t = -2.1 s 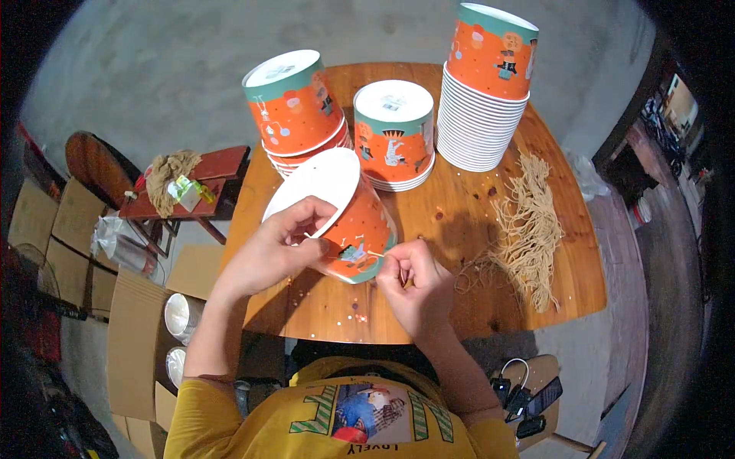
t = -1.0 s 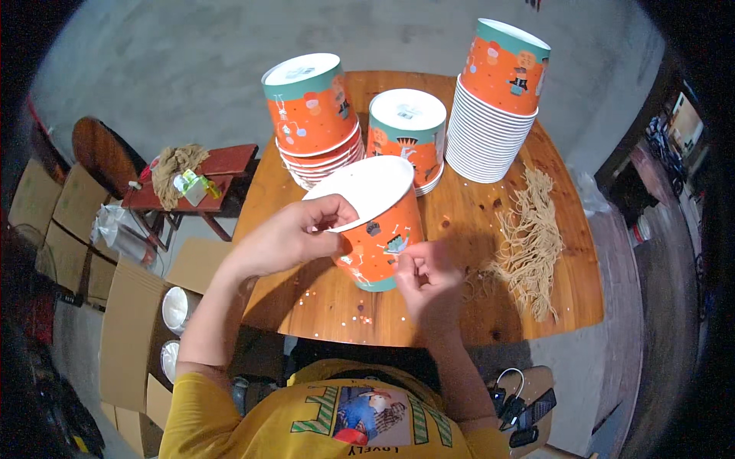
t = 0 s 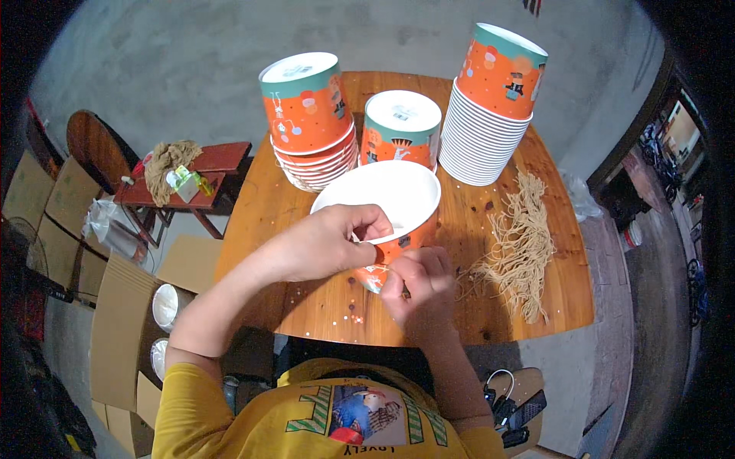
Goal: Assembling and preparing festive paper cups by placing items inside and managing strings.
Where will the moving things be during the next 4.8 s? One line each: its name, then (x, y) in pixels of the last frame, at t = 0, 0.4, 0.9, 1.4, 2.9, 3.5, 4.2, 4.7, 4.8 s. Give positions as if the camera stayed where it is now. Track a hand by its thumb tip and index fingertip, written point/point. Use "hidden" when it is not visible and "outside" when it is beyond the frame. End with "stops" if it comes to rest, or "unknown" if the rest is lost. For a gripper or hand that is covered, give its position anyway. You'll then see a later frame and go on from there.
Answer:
orange and teal paper bucket: (379, 220) (380, 219) (379, 218) (381, 219) (373, 226) (387, 239) stops
length of jute twine: (382, 266) (401, 259) (396, 262) (410, 254) (418, 262) (424, 268) (442, 260) (439, 268) (432, 274)
left hand: (371, 257)/(383, 246) (374, 253)/(381, 240) (372, 252)/(380, 239) (377, 256)/(390, 236) (418, 240)/(419, 240) (414, 258)/(419, 254) (435, 266)/(432, 268) (436, 261)/(435, 260) (436, 259)/(437, 258)
right hand: (395, 273)/(395, 265) (409, 266)/(409, 259) (403, 268)/(401, 263) (411, 260)/(415, 266) (413, 274)/(416, 275) (430, 290)/(431, 287) (446, 244)/(451, 240) (436, 273)/(447, 271) (428, 278)/(437, 279)

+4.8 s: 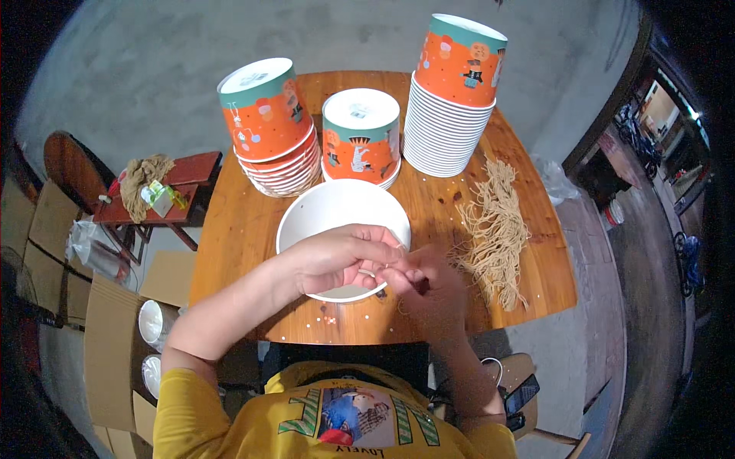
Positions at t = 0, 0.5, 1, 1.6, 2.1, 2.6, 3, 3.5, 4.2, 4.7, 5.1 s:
left hand: (398, 255)/(400, 254) (389, 265)/(395, 247) (385, 260)/(394, 241) (387, 265)/(388, 260) (398, 269)/(401, 246) (397, 267)/(399, 237) (395, 270)/(400, 240) (393, 270)/(400, 242) (382, 277)/(386, 262) (373, 267)/(373, 261) (374, 268)/(373, 262)
right hand: (393, 275)/(402, 275) (408, 264)/(413, 254) (398, 264)/(409, 264) (395, 268)/(408, 267) (410, 264)/(416, 266) (406, 277)/(412, 262) (406, 276)/(413, 265) (404, 275)/(413, 267) (404, 272)/(411, 271) (398, 282)/(411, 274) (403, 279)/(411, 270)

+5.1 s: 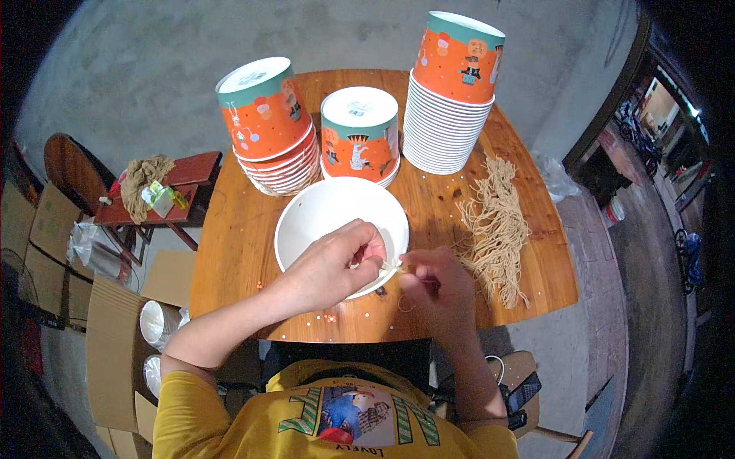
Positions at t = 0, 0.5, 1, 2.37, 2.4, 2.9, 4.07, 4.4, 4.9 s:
orange and teal paper bucket: (341, 236) (341, 236) (340, 240) (360, 231) (360, 230) (330, 231) (335, 232) stops
length of jute twine: (396, 269) (398, 276) (404, 274) (360, 233) (360, 231) (382, 186) (386, 211) (378, 199) (381, 196)
left hand: (374, 265)/(373, 259) (373, 265)/(373, 259) (357, 308)/(359, 292) (332, 296)/(334, 282) (328, 294)/(332, 280) (259, 224)/(277, 209) (371, 298)/(372, 292) (374, 299)/(380, 282) (378, 273)/(369, 256)
right hand: (403, 276)/(411, 267) (400, 287)/(413, 279) (429, 271)/(432, 264) (376, 214)/(381, 213) (376, 213)/(381, 211) (467, 169)/(454, 165) (439, 230)/(436, 222) (392, 290)/(384, 274) (407, 271)/(408, 273)

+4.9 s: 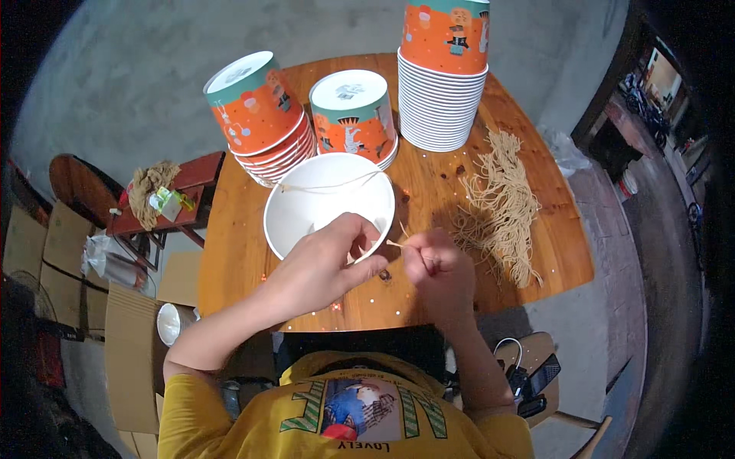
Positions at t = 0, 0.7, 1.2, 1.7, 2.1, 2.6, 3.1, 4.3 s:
orange and teal paper bucket: (328, 213) (312, 209) (319, 209) (328, 207) stops
length of jute twine: (373, 177) (352, 171) (358, 172) (369, 174) (376, 173) (363, 174) (356, 189) (377, 204)
left hand: (374, 256)/(364, 239) (340, 251)/(354, 218) (358, 243)/(362, 230) (368, 225)/(361, 221) (365, 201)/(359, 201) (381, 222)/(384, 214) (402, 223)/(396, 225) (389, 230)/(394, 217)
right hand: (407, 252)/(408, 255) (373, 242)/(377, 231) (378, 238)/(384, 231) (387, 234)/(392, 231) (386, 214)/(388, 207) (392, 208)/(394, 208) (397, 195)/(396, 189) (409, 227)/(415, 220)

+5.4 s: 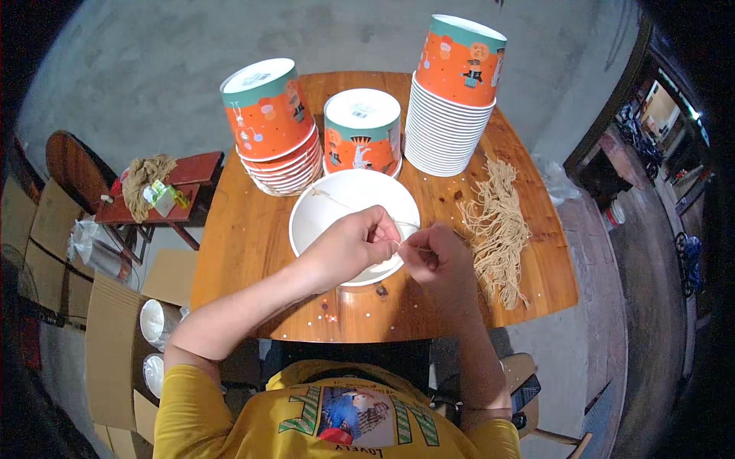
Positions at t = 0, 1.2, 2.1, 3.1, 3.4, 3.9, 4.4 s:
left hand: (392, 248)/(391, 243) (401, 248)/(394, 221) (398, 245)/(394, 223) (388, 258)/(386, 252) (396, 254)/(389, 256) (388, 256)/(384, 255) (386, 243)/(377, 241)
right hand: (405, 250)/(416, 248) (410, 251)/(416, 241) (412, 249)/(419, 246) (407, 255)/(413, 246) (408, 254)/(414, 245) (413, 263)/(422, 250) (412, 266)/(419, 258)

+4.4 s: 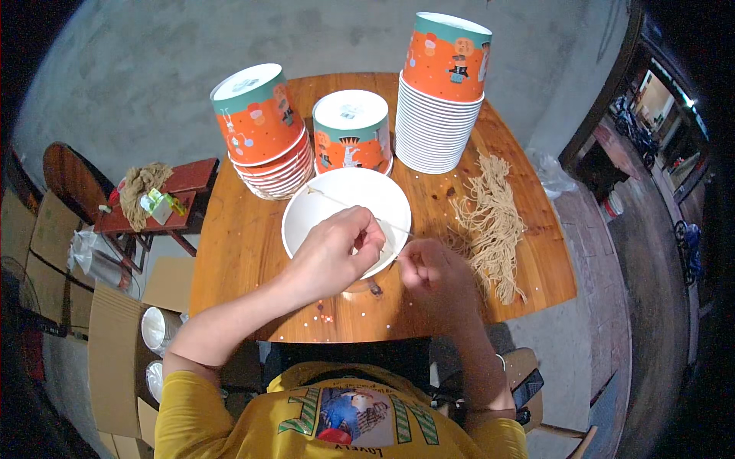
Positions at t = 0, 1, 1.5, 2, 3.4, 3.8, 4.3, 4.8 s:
orange and teal paper bucket: (346, 226) (356, 233) (351, 232) (335, 253) (257, 108) stops
length of jute twine: (388, 225) (374, 210) (366, 227) (356, 238) hidden hidden hidden hidden
orange and teal paper bucket: (351, 132) (351, 132) (351, 132) (351, 132) (346, 139) (350, 128) (372, 113) (378, 164)
short stack of orange paper buckets: hidden (336, 179) (336, 179) (336, 179) (333, 185) (342, 180) (359, 175) hidden
left hand: (377, 241)/(368, 240) (358, 266)/(345, 270) (341, 288)/(337, 276) (298, 253)/(307, 243) (281, 205)/(284, 192) (329, 178)/(325, 169) (335, 179)/(341, 180) (348, 250)/(320, 209)
right hand: (404, 264)/(411, 256) (370, 238)/(371, 233) (374, 222)/(382, 222) (392, 232)/(393, 226) (349, 135)/(351, 119) (368, 122)/(375, 117) (401, 103)/(408, 100) (468, 201)/(461, 194)

